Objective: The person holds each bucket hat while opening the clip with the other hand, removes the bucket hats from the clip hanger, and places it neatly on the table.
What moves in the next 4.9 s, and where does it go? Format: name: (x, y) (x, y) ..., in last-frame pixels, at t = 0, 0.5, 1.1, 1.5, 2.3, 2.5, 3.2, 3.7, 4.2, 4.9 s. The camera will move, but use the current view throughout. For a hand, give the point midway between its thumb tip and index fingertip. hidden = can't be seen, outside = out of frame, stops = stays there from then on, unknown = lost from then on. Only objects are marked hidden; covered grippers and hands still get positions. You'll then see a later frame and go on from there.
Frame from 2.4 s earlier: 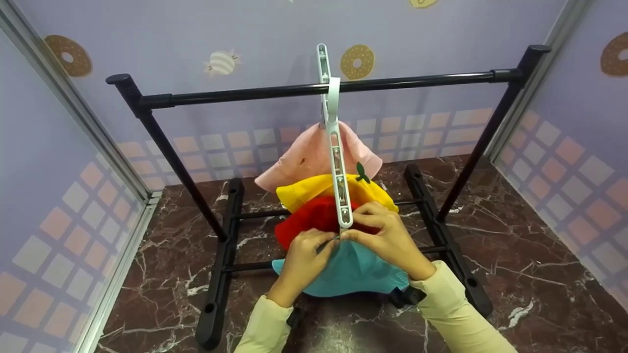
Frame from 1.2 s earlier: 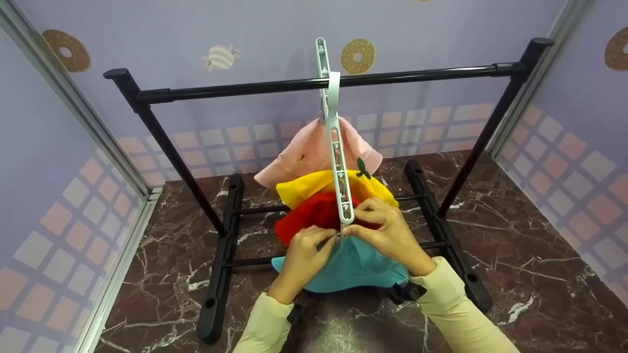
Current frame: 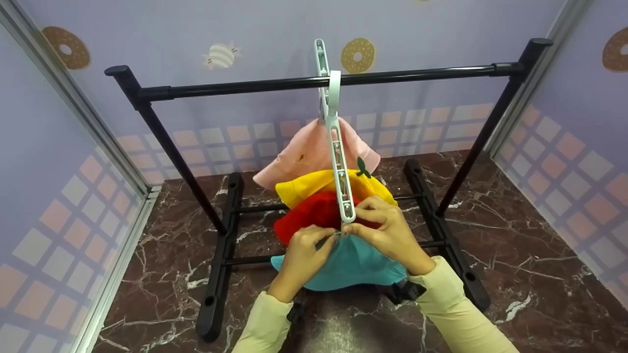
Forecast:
turquoise bucket hat: (348, 263) (347, 262) (343, 264) (332, 264) (315, 264) (312, 263) (297, 266) (280, 271) (257, 274) (214, 277)
left hand: (335, 230) (333, 231) (328, 231) (321, 231) (303, 230) (299, 230) (281, 232) (261, 235) (234, 237) (183, 240)
right hand: (341, 219) (344, 218) (345, 218) (346, 218) (342, 221) (341, 220) (348, 222) (361, 222) (370, 223) (389, 220)

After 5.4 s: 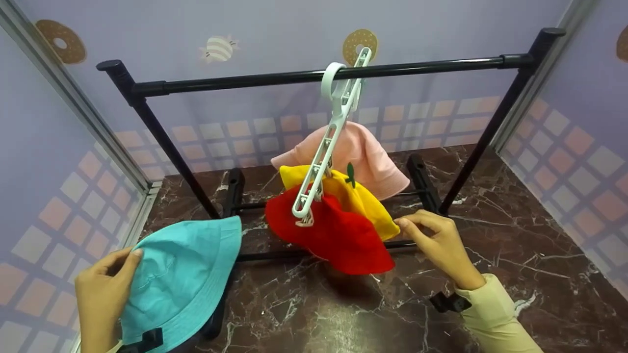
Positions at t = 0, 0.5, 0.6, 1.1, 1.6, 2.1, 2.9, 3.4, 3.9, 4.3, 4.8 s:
turquoise bucket hat: (182, 278) (172, 282) (170, 282) (171, 284) (171, 284) (169, 288) (164, 301) (164, 302) (163, 302) (166, 303) (152, 306)
left hand: (137, 245) (117, 255) (115, 255) (115, 262) (115, 263) (113, 275) (105, 305) unknown

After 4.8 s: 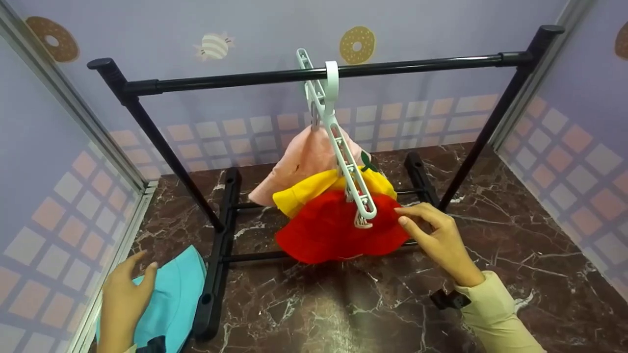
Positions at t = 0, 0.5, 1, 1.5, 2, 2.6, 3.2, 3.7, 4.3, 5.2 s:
left hand: (147, 253) (206, 224) (261, 211) (298, 207) (316, 201) (330, 198) (338, 194) stops
right hand: (395, 213) (393, 203) (389, 199) (383, 195) (375, 187) (368, 183) (362, 180) (355, 181) (348, 184) (345, 184)

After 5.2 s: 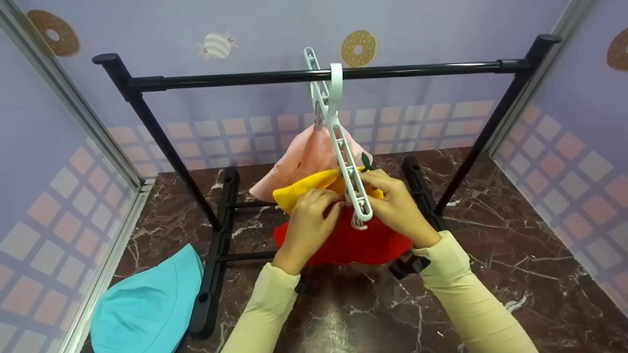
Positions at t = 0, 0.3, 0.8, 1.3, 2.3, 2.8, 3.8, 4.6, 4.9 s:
red bucket hat: (345, 235) (345, 237) (344, 237) (344, 238) (344, 240) (343, 242) (335, 247) (325, 260) (320, 265)
left hand: (338, 197) (339, 197) (338, 198) (339, 199) (337, 202) (337, 204) (325, 210) (315, 225) (309, 230)

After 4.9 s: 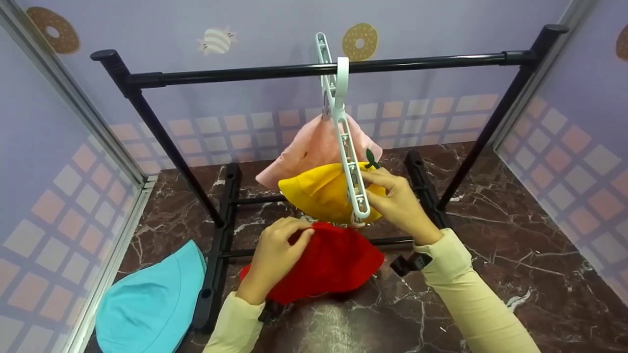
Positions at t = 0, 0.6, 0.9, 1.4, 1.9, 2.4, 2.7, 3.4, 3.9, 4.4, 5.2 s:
red bucket hat: (322, 261) (309, 268) (303, 271) (290, 280) (283, 290) (281, 297) (280, 299) stops
left hand: (311, 226) (296, 232) (287, 234) (266, 239) (253, 248) (251, 256) (250, 260) (246, 267) (245, 270) (244, 270) (245, 263)

